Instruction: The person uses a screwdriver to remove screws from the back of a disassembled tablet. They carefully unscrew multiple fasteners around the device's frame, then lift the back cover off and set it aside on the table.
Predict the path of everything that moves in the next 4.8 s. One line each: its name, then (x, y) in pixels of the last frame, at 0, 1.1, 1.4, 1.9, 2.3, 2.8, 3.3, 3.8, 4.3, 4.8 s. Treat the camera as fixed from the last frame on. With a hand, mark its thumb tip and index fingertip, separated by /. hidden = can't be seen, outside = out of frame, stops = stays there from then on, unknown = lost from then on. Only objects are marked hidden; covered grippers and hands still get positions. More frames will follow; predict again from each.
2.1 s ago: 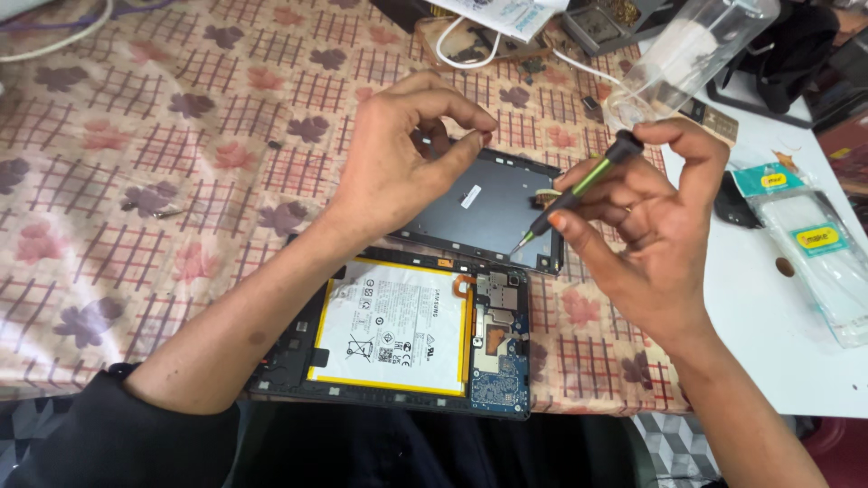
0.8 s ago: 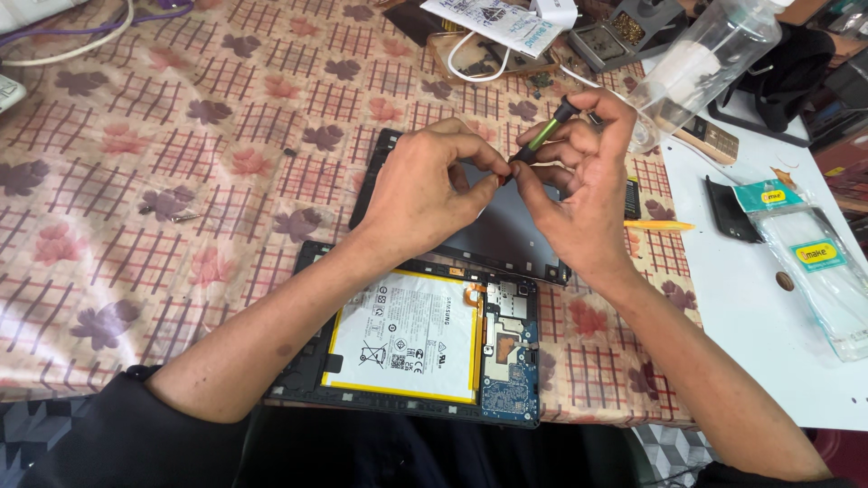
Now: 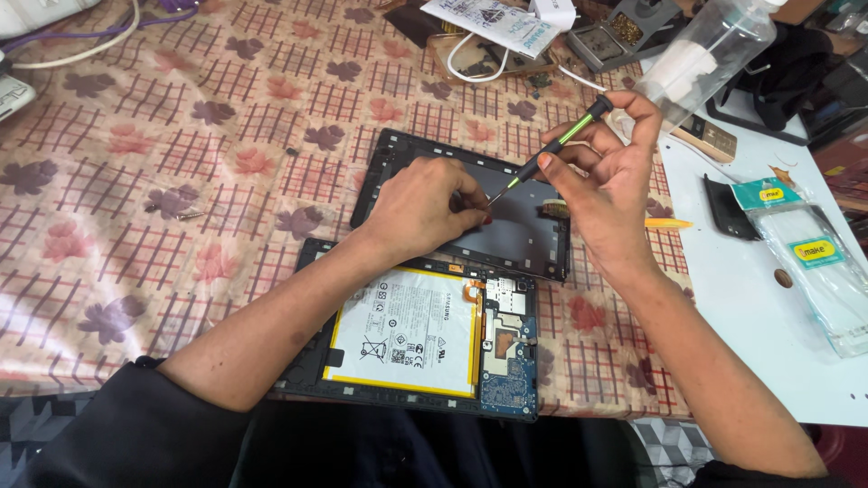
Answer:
black and green screwdriver: (552, 148) (562, 147) (565, 147) (566, 148) (565, 149) (596, 170) (566, 244) (536, 262) (526, 267) (529, 266)
left hand: (480, 221)/(480, 213) (494, 223)/(490, 204) (495, 223)/(490, 204) (490, 219)/(489, 204) (489, 220)/(488, 205) (497, 263)/(512, 213) (489, 321)/(513, 269) (476, 334)/(490, 272) stops
right hand: (542, 156)/(603, 99) (554, 157)/(620, 101) (554, 158)/(623, 109) (553, 158)/(626, 111) (552, 161)/(627, 112) (588, 178)/(660, 122) (573, 261)/(585, 164) (534, 279)/(566, 197) (528, 285)/(560, 207) (530, 282)/(561, 204)

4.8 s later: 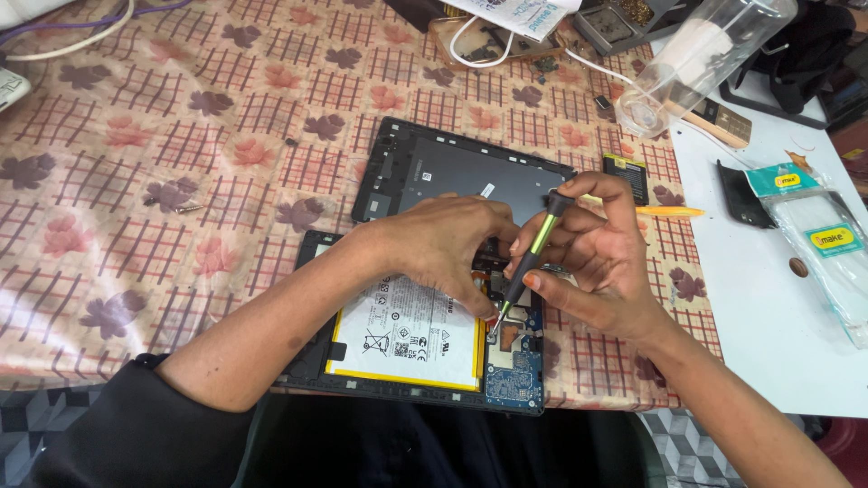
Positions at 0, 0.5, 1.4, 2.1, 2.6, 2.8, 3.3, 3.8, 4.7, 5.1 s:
black and green screwdriver: (530, 259) (532, 267) (530, 264) (533, 260) (532, 265) (532, 285) (540, 290) (538, 319) (537, 293) (533, 303)
left hand: (476, 325)/(495, 268) (478, 325)/(498, 264) (479, 326)/(500, 271) (477, 325)/(495, 269) (477, 327)/(502, 263) (479, 331)/(513, 265) (478, 330)/(519, 268) (473, 332)/(519, 268) (469, 329)/(502, 276) (475, 326)/(509, 267)
right hand: (531, 275)/(564, 195) (531, 286)/(567, 205) (532, 283)/(565, 200) (532, 280)/(566, 199) (534, 289)/(571, 210) (541, 307)/(565, 250) (531, 319)/(564, 264) (530, 331)/(555, 286) (535, 316)/(584, 259) (536, 325)/(571, 280)

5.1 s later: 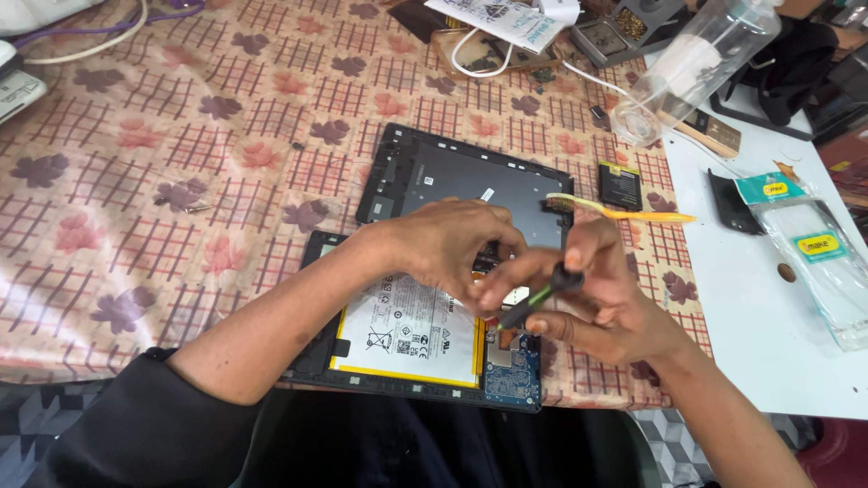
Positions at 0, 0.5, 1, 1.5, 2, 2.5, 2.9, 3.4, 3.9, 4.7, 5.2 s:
black and green screwdriver: (534, 301) (646, 182) (620, 199) (597, 207) (577, 210) (560, 220) (561, 220) (543, 229) (552, 209) (531, 164) (530, 164)
opened tablet with exposed battery: (410, 321) (410, 321) (405, 321) (367, 352) (305, 363) (315, 342) (339, 337) (400, 307) (424, 309) stops
left hand: (478, 325)/(511, 270) (493, 334)/(525, 271) (508, 401)/(538, 339) (413, 464)/(425, 434) (176, 397)/(167, 390) (155, 413)/(218, 325) (309, 426)/(278, 283) (404, 384)/(353, 250) (435, 321)/(371, 241) (469, 209)/(479, 196) (469, 210)/(477, 196)
right hand: (537, 323)/(571, 278) (636, 183)/(684, 133) (608, 189)/(634, 145) (580, 201)/(600, 160) (562, 209)/(577, 171) (542, 222)/(551, 186) (548, 221)/(547, 190) (533, 234)/(524, 202) (548, 225)/(534, 174) (524, 182)/(568, 113) (520, 182)/(576, 110)

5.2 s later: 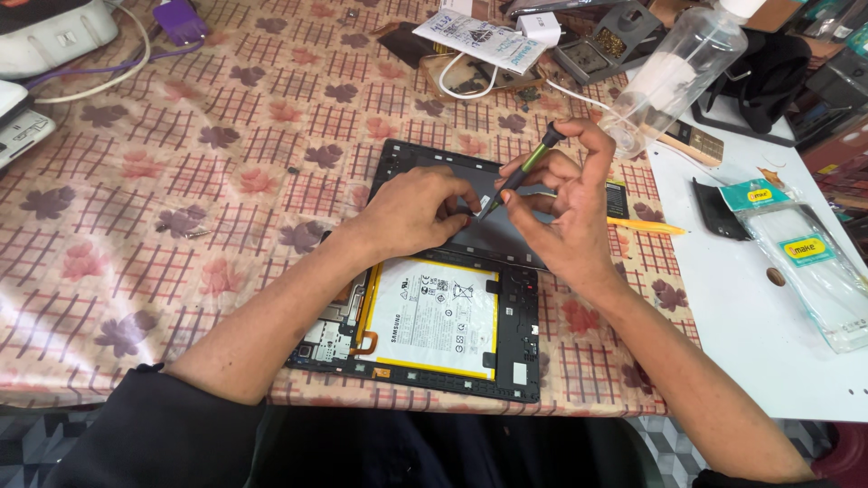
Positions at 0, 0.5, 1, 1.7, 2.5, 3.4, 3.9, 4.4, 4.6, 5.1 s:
black and green screwdriver: (517, 179) (525, 174) (566, 206) (565, 208) (565, 207) (566, 209) (562, 218) (559, 219) (555, 231) (564, 237)
left hand: (462, 224)/(470, 211) (463, 224)/(473, 213) (500, 282)/(498, 258) (498, 296)/(502, 288) (499, 296)/(503, 287) (500, 295)/(504, 288) (498, 296)/(500, 288) (501, 290)/(507, 269) (501, 292)/(506, 273) (501, 290)/(514, 271)
right hand: (509, 196)/(556, 127) (516, 189)/(573, 117) (552, 221)/(608, 150) (550, 221)/(605, 150) (551, 222)/(607, 152) (554, 222)/(609, 154) (545, 239)/(602, 164) (544, 243)/(594, 168) (541, 255)/(584, 194) (551, 256)/(600, 200)

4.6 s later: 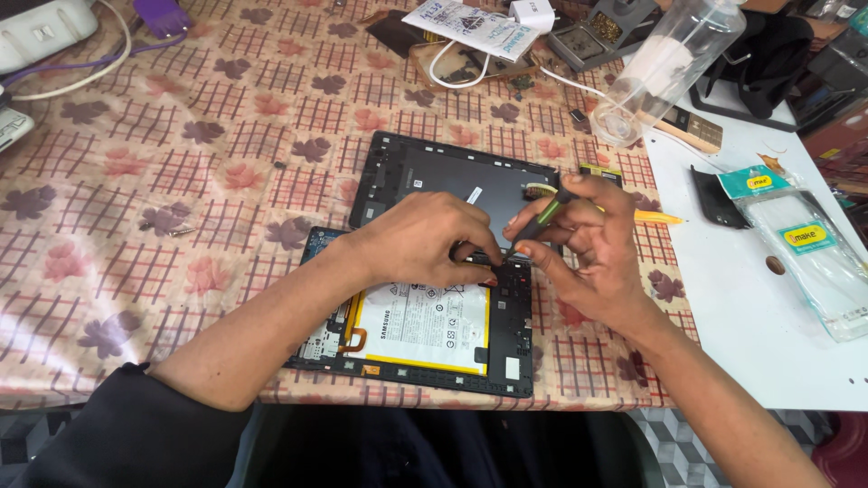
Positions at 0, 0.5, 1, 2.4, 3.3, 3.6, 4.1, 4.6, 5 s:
left hand: (487, 285)/(493, 266) (487, 283)/(501, 263) (489, 284)/(495, 257) (491, 282)/(498, 269) (484, 280)/(491, 267) (480, 278)/(487, 268) (479, 272)/(487, 264) (466, 174)/(467, 166) (465, 169)/(465, 161)
right hand: (527, 246)/(568, 183) (537, 247)/(584, 189) (537, 242)/(586, 173) (538, 243)/(599, 169) (538, 237)/(595, 162) (536, 238)/(589, 166) (538, 225)/(587, 171) (540, 221)/(569, 181) (538, 224)/(581, 183)

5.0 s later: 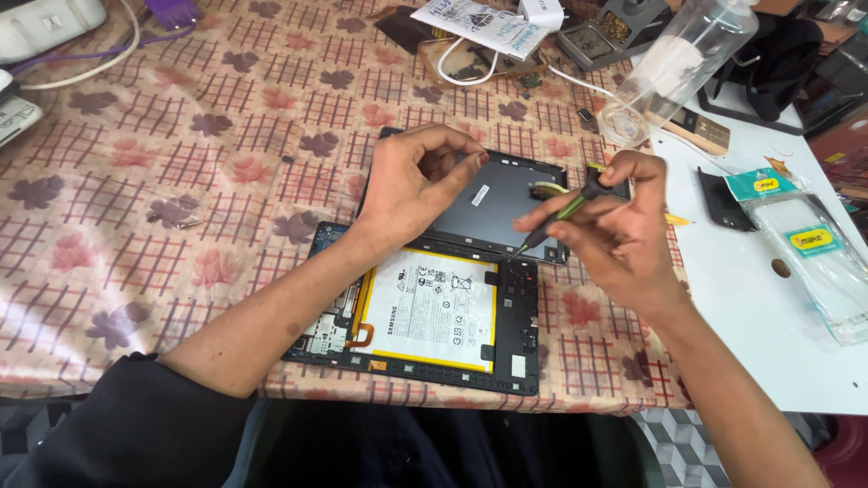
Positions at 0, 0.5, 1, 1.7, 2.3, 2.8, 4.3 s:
black and green screwdriver: (559, 217) (552, 209) (563, 209) (553, 204) (557, 198) (519, 141) (506, 137)
left hand: (476, 164)/(476, 155) (480, 171)/(480, 165) (489, 307)/(459, 284) (519, 357)/(495, 321) (519, 401)/(523, 361) (518, 404)/(515, 364) (482, 205)/(498, 198)
right hand: (550, 221)/(595, 180) (561, 209)/(600, 172) (552, 213)/(613, 162) (541, 212)/(597, 154) (536, 213)/(599, 147) (513, 165)/(569, 85) (496, 176)/(540, 101)

